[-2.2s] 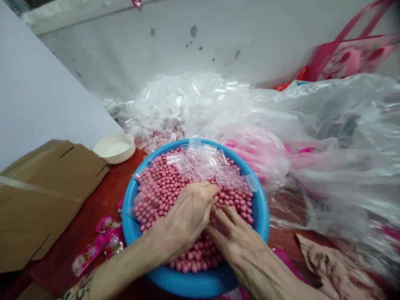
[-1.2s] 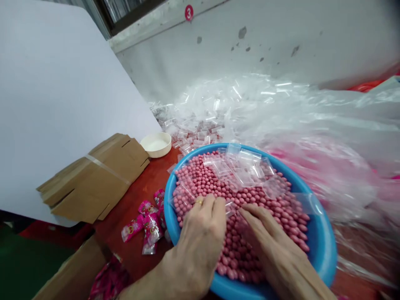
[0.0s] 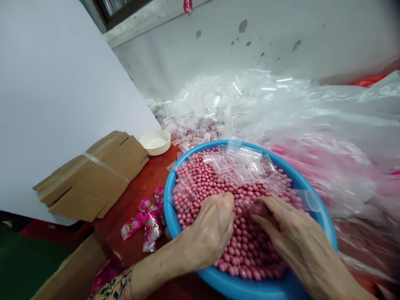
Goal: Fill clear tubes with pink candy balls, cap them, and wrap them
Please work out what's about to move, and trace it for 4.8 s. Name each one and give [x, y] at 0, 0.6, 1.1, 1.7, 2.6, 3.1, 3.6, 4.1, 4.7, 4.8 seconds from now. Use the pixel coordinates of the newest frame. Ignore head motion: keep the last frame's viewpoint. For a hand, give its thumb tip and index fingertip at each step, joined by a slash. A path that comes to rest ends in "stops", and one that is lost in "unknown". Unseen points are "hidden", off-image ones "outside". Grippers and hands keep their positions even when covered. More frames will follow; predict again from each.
clear plastic tube: hidden hidden [235, 210] [236, 219] [228, 207] [216, 214] [216, 214] [219, 218] [239, 217] [242, 219]
clear plastic tube: [255, 208] [256, 207] [257, 205] [257, 212] [249, 208] [244, 213] [245, 215] [257, 205] [266, 203] [267, 203]
left hand: [228, 221]/[234, 208] [233, 218]/[238, 221] [227, 215]/[227, 215] [237, 219]/[230, 213] [223, 215]/[223, 202] [222, 217]/[213, 208] [221, 220]/[211, 208] [217, 225]/[219, 209] [239, 225]/[239, 218] [242, 228]/[239, 216]
right hand: [265, 214]/[257, 216] [264, 217]/[252, 218] [256, 209]/[262, 218] [254, 215]/[264, 225] [244, 216]/[253, 226] [241, 218]/[256, 230] [242, 219]/[257, 230] [251, 210]/[258, 214] [263, 209]/[266, 211] [264, 209]/[268, 211]

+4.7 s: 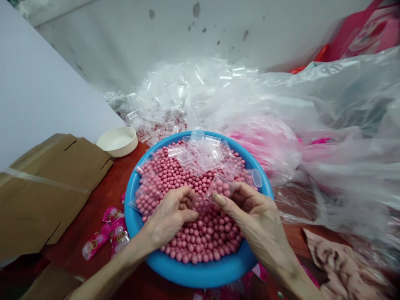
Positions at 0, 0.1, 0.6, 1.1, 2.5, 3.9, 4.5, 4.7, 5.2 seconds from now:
clear plastic tube: [199, 206] [200, 208] [192, 205] [156, 211] [164, 222] [169, 222] hidden hidden hidden
clear plastic tube: [218, 188] [219, 189] [215, 193] [177, 202] [176, 209] hidden [160, 212] [151, 214] [156, 210]
left hand: [199, 214]/[199, 207] [200, 216]/[198, 206] [198, 213]/[188, 204] [156, 217]/[149, 201] [164, 228]/[162, 215] [168, 226]/[171, 214] [126, 222]/[122, 211] [129, 211]/[125, 203] [142, 201]/[138, 196]
right hand: [215, 195]/[219, 196] [216, 195]/[221, 196] [211, 198]/[218, 200] [180, 205]/[192, 207] [182, 208]/[184, 213] [178, 209]/[174, 221] [166, 216]/[165, 222] [164, 217]/[161, 226] [169, 210]/[165, 216]

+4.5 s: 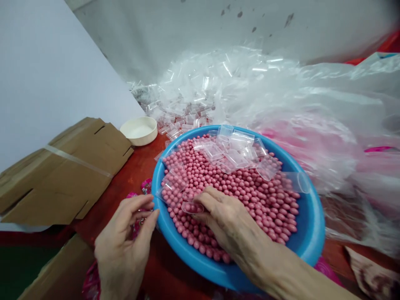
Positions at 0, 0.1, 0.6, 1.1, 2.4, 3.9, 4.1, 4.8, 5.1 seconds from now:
clear plastic tube: [192, 205] [182, 206] [189, 203] [206, 203] hidden hidden hidden hidden hidden
clear plastic tube: hidden hidden hidden hidden [246, 203] hidden hidden [248, 209] [241, 219]
clear plastic tube: [296, 182] [296, 182] [296, 182] [296, 182] [267, 188] hidden [260, 179] [276, 193] [259, 196]
left hand: [157, 210]/[153, 199] [159, 200]/[155, 191] [169, 191]/[167, 186] [202, 226]/[212, 223] [237, 201]/[248, 197] [257, 176]/[250, 172] [258, 174]/[251, 176] [259, 212]/[247, 216] [251, 222]/[241, 222]

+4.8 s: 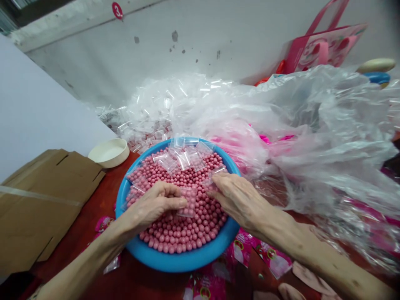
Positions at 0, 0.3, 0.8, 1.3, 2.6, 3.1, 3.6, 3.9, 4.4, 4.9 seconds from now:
clear plastic tube: [186, 202] [180, 211] [159, 218] [152, 214] hidden hidden hidden hidden hidden hidden
clear plastic tube: [209, 185] [204, 191] [197, 196] [191, 201] [184, 206] [178, 200] [183, 209] [180, 206] [175, 205] [178, 209]
left hand: [192, 202]/[188, 208] [184, 211]/[182, 213] [157, 225]/[158, 205] [145, 221]/[147, 216] [161, 216]/[166, 206] [161, 214]/[166, 207] [161, 215]/[167, 207] [162, 216]/[166, 206] [167, 212]/[166, 205] [174, 212]/[172, 208]
right hand: [219, 197]/[211, 187] [216, 197]/[205, 190] [196, 217]/[190, 221] [193, 204]/[191, 208] [190, 212]/[193, 212] [179, 213]/[185, 211] [195, 206]/[193, 215] [185, 211]/[200, 211] [174, 220]/[192, 224] [169, 227]/[184, 236]

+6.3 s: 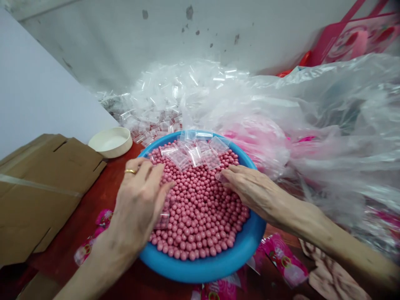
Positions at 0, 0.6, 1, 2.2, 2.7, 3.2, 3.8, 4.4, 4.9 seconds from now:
clear plastic tube: [222, 178] [228, 191] [222, 184] [205, 194] [206, 195] [199, 186] [197, 196] [167, 170] hidden
clear plastic tube: hidden hidden hidden [213, 170] [213, 170] [213, 170] [213, 170] [212, 175] [213, 183]
left hand: [172, 180]/[171, 178] [199, 234]/[217, 234] [203, 232]/[215, 229] [206, 226]/[213, 230] [199, 214]/[205, 219] [188, 198]/[182, 181] [198, 196]/[196, 179] [170, 178]/[169, 173] [166, 178]/[158, 179]
right hand: [234, 188]/[223, 189] [230, 195]/[225, 194] [225, 187]/[221, 192] [207, 198]/[217, 204] [219, 197]/[219, 204] [198, 198]/[207, 208] [206, 198]/[212, 215] [217, 180]/[219, 182] [215, 199]/[214, 204]

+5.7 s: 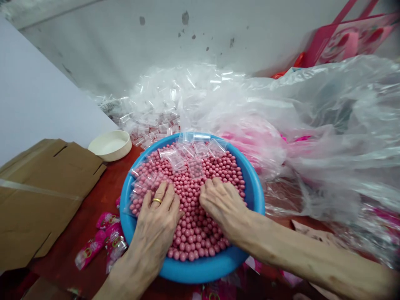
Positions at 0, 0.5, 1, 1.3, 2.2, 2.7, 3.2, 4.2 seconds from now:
clear plastic tube: [207, 191] [200, 190] [200, 194] [196, 197] [167, 172] [170, 173] stops
clear plastic tube: [196, 168] [196, 168] [196, 168] [196, 168] [196, 172] [196, 173] [196, 180] [194, 199]
left hand: [177, 203]/[177, 195] [178, 204]/[178, 197] [178, 205]/[178, 197] [177, 206]/[180, 198] [174, 204]/[177, 199] [179, 195]/[179, 178] [175, 189]/[170, 179] [171, 188]/[171, 182]
right hand: [214, 206]/[199, 198] [198, 192]/[198, 195] [199, 200]/[202, 197] [197, 202]/[202, 197] [172, 181]/[168, 182] [201, 178]/[200, 177] [203, 195]/[199, 202] [193, 205]/[195, 205]

